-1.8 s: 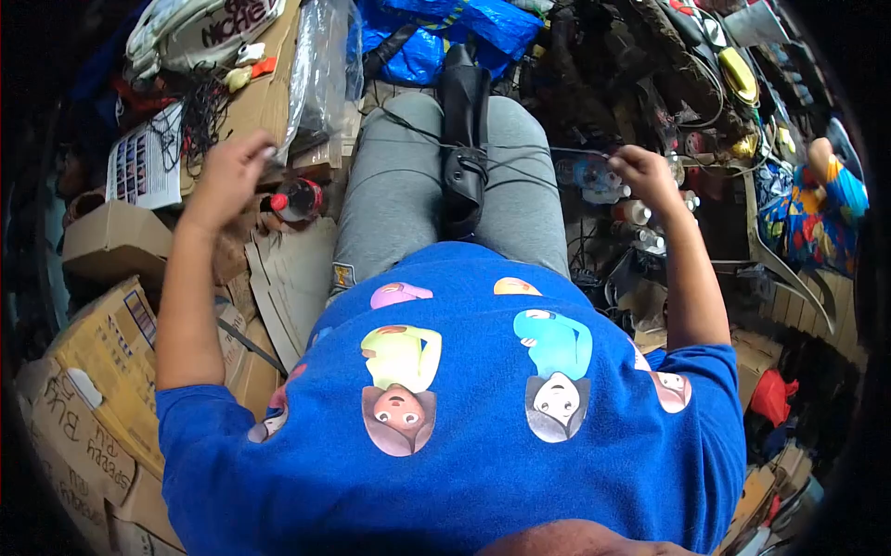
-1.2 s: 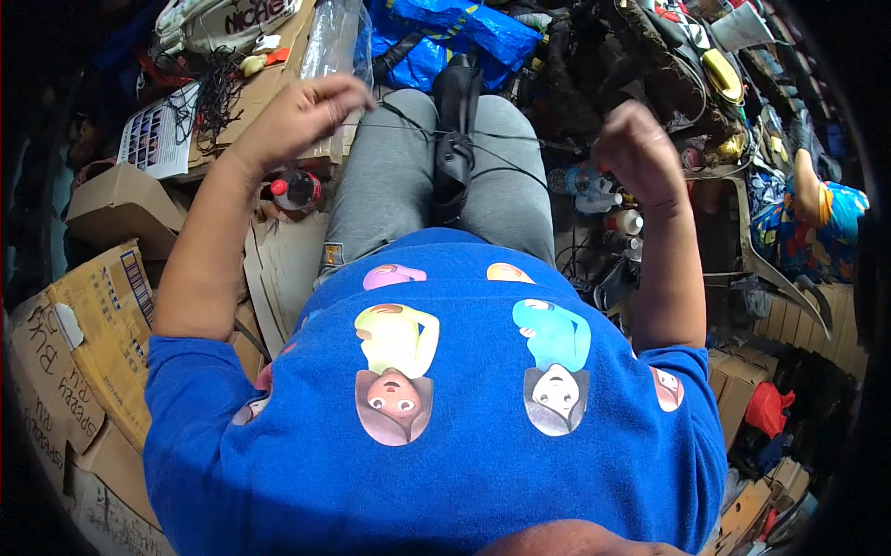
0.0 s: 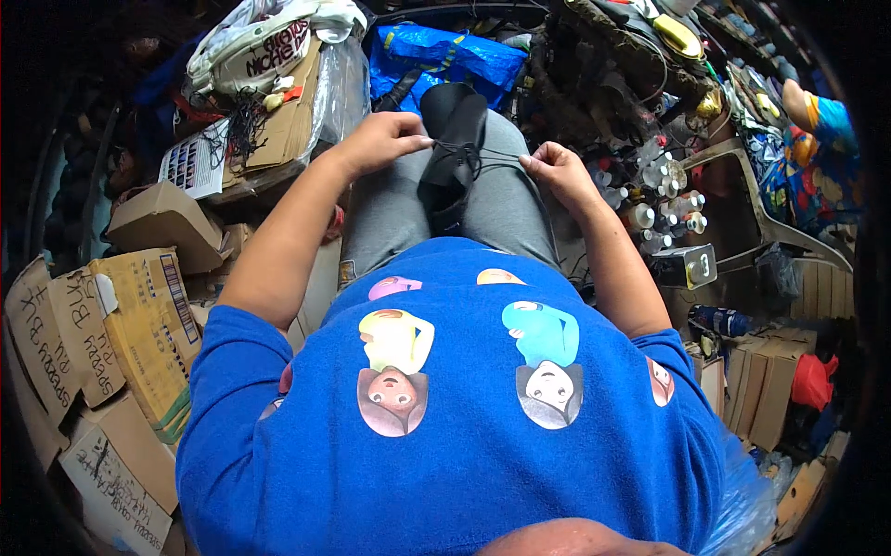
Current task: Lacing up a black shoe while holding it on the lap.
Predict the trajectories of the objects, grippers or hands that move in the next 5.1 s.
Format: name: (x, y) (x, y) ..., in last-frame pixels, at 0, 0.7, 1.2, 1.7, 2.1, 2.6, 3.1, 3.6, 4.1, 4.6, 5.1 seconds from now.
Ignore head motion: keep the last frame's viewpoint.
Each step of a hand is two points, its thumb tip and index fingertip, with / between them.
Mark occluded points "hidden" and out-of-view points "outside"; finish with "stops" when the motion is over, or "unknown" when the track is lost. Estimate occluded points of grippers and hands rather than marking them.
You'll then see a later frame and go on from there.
black leather shoe: (452, 145) (469, 113) (457, 150) (457, 166) (458, 166) (458, 167) (457, 165) (456, 162) (452, 156) stops
thin black lace: (490, 154) (512, 169) (505, 163) (486, 158) (481, 156) (479, 158) (476, 155) (473, 151) (483, 154) (493, 150) (483, 152)
left hand: (428, 146)/(415, 143) (458, 179)/(468, 135) (467, 198)/(456, 167) (455, 153)/(459, 130) (462, 155)/(458, 147) (463, 151)/(467, 145) (459, 152)/(473, 146) (456, 146)/(474, 141) (428, 145)/(441, 111) (437, 153)/(445, 137) (368, 98)/(382, 112)
right hand: (520, 160)/(533, 167) (621, 177)/(613, 164) (552, 153)/(549, 146) (497, 152)/(491, 144) (499, 158)/(488, 149) (499, 161)/(487, 151) (495, 160)/(485, 155) (487, 153)/(487, 158) (494, 146)/(490, 144) (577, 107)/(552, 105) (566, 113)/(567, 142)

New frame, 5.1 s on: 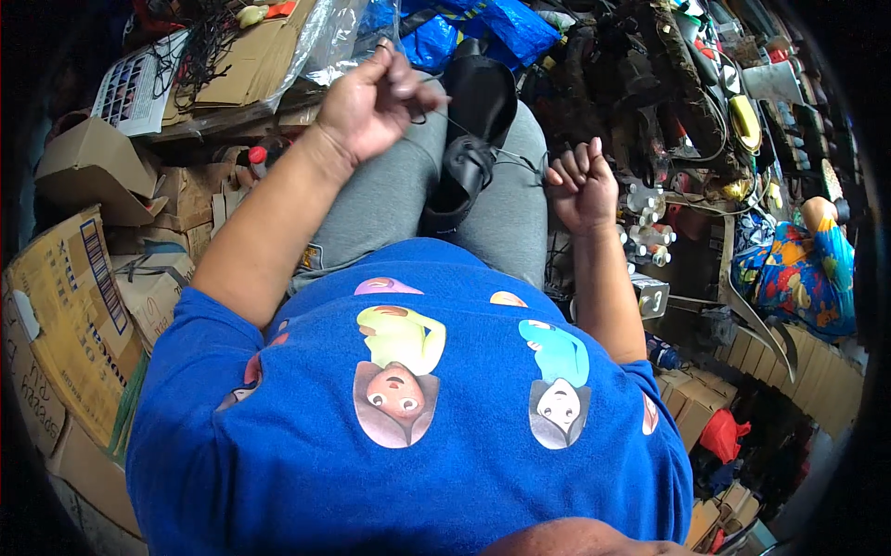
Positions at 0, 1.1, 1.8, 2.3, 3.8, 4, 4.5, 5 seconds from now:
thin black lace: (504, 154) (515, 170) (520, 169) (508, 165) (506, 161) (504, 160) (505, 165) (435, 158)
left hand: (383, 43)/(399, 70) (463, 219)/(476, 168) (504, 143)/(509, 113) (491, 141)/(500, 133) (494, 136)/(513, 135) (495, 137)/(514, 136) (488, 151)/(515, 141) (412, 132)/(435, 105)
right hand: (602, 136)/(592, 168) (502, 137)/(540, 126) (546, 183)/(558, 192) (534, 171)/(523, 159) (532, 170)/(519, 155) (527, 171)/(512, 157) (527, 173)/(514, 159) (519, 174)/(511, 160)

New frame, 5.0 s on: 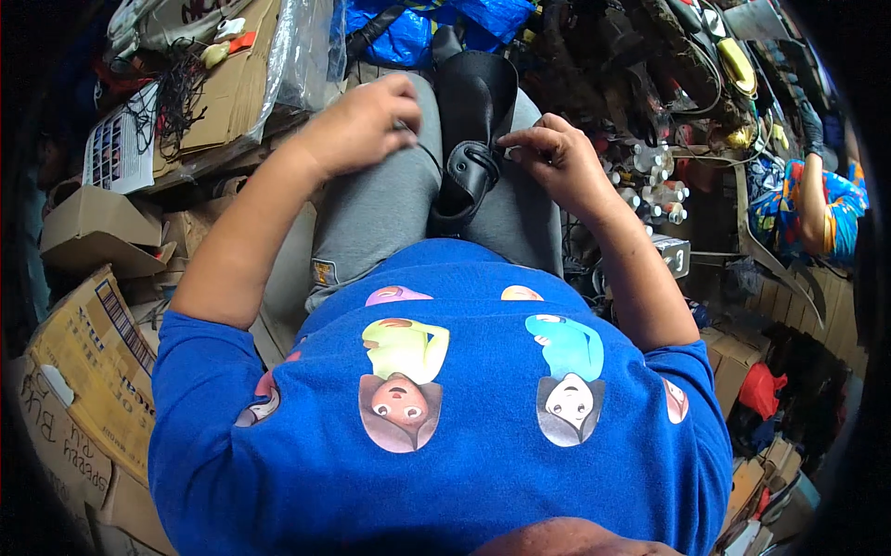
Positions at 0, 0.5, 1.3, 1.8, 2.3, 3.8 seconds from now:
thin black lace: (429, 156) (423, 118) (423, 118) (480, 142) stops
left hand: (400, 134)/(418, 103) (405, 148)/(417, 139) (422, 152)/(435, 142) (434, 141)/(460, 134) (439, 145)/(461, 137) (469, 146)/(465, 135)
right hand: (516, 158)/(505, 145) (517, 176)/(493, 152) (525, 170)/(496, 153) (534, 151)/(500, 138) (531, 153)/(499, 142) (495, 146)/(494, 135)

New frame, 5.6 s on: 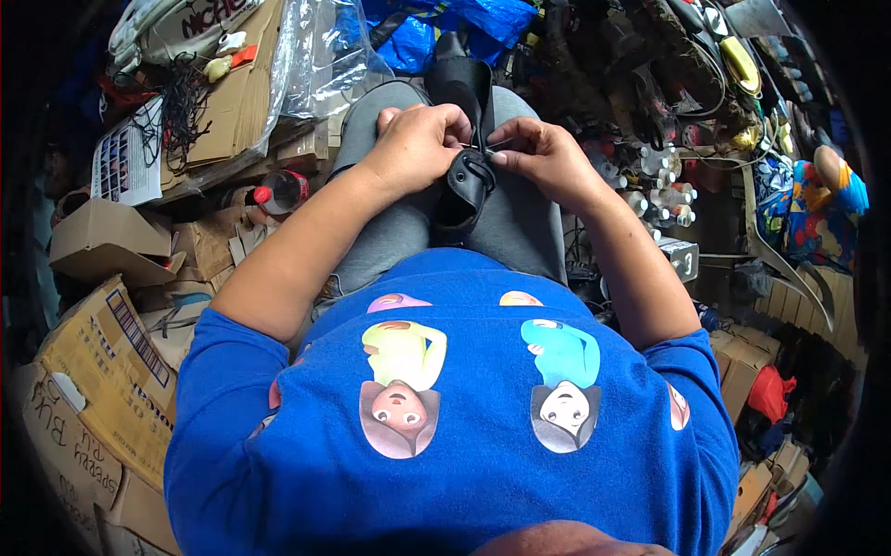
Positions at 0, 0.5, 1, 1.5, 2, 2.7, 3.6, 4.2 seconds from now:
thin black lace: (484, 152) (502, 154) (519, 149) (484, 150) (502, 166) (495, 148) (517, 153) (498, 148)
left hand: (464, 154)/(459, 141) (450, 151)/(450, 140) (457, 148)/(465, 142) (389, 155)/(404, 147) (384, 65)/(416, 95) (150, 111)/(153, 86) (462, 127)/(468, 63) (477, 144)/(461, 131)
right hand: (493, 159)/(489, 145) (522, 168)/(528, 155) (562, 115)/(568, 107) (539, 148)/(539, 146) (624, 52)/(588, 57) (659, 239)/(661, 220) (564, 154)/(555, 136) (518, 145)/(509, 135)

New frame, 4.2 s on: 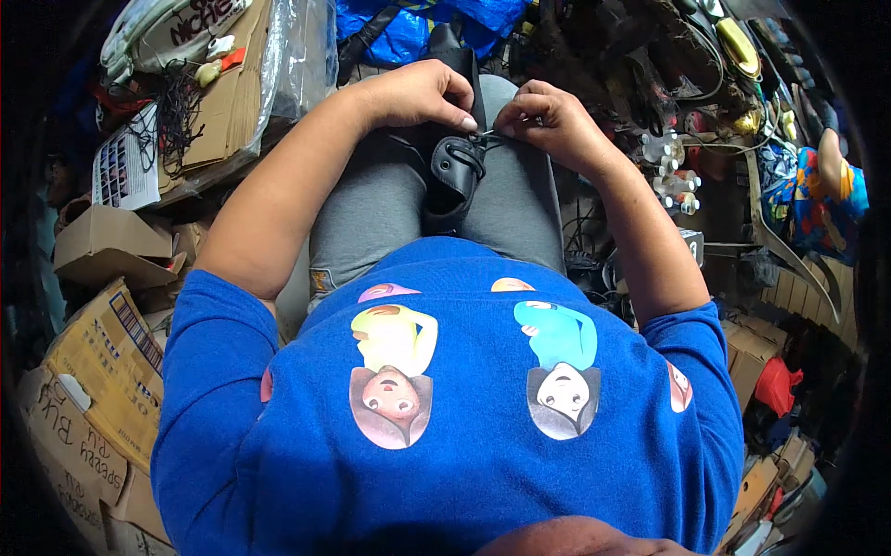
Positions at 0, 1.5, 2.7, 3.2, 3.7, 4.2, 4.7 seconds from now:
black leather shoe: (452, 146) (448, 143) (458, 112) (482, 150) (465, 167) stops
thin black lace: (489, 138) (484, 148) (353, 136) (353, 136) (483, 173) (505, 177) (496, 172)
left hand: (468, 134)/(452, 122) (419, 152)/(431, 120) (473, 207)/(456, 125) (458, 216)/(461, 169) (490, 140)/(499, 103) (485, 138)/(497, 107) (476, 137)/(493, 129)
right hand: (510, 133)/(500, 124) (501, 155)/(503, 134) (510, 110)/(508, 52) (507, 129)/(525, 125) (495, 167)/(511, 156) (543, 178)/(541, 170) (528, 172)/(513, 158)

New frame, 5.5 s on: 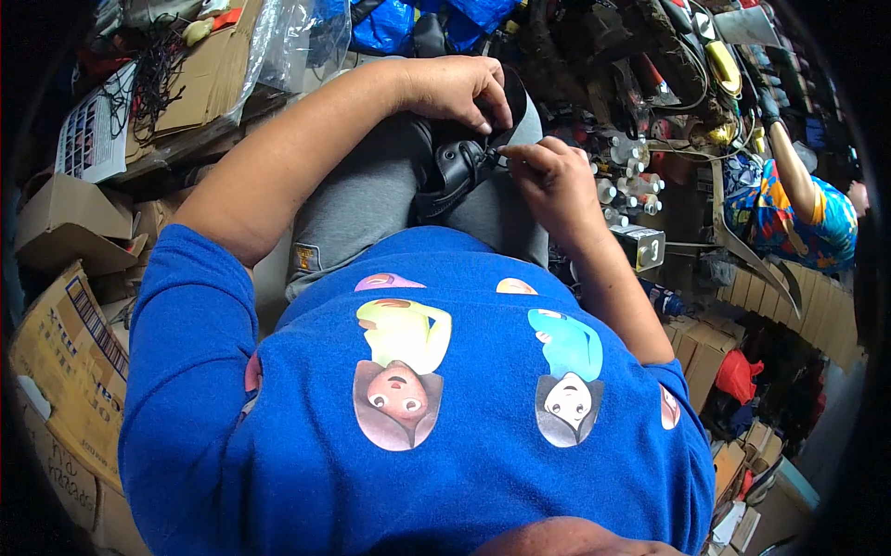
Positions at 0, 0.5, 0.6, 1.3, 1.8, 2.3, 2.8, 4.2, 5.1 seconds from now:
thin black lace: (496, 158) (483, 145) (483, 145) (416, 125) (394, 93) (454, 128) (473, 143) stops
left hand: (478, 135)/(502, 127) (469, 135)/(496, 123) (468, 134)/(496, 119) (393, 107)/(418, 81) (239, 8)/outside (410, 119)/(425, 108) (425, 128)/(450, 125) (440, 129)/(458, 132) (443, 139)/(456, 123)
right hand: (516, 174)/(505, 155) (500, 160)/(492, 147) (494, 158)/(493, 147) (513, 175)/(492, 154) (509, 176)/(488, 154) (515, 174)/(493, 153) (519, 164)/(493, 149) (521, 168)/(491, 149) (495, 170)/(488, 144)

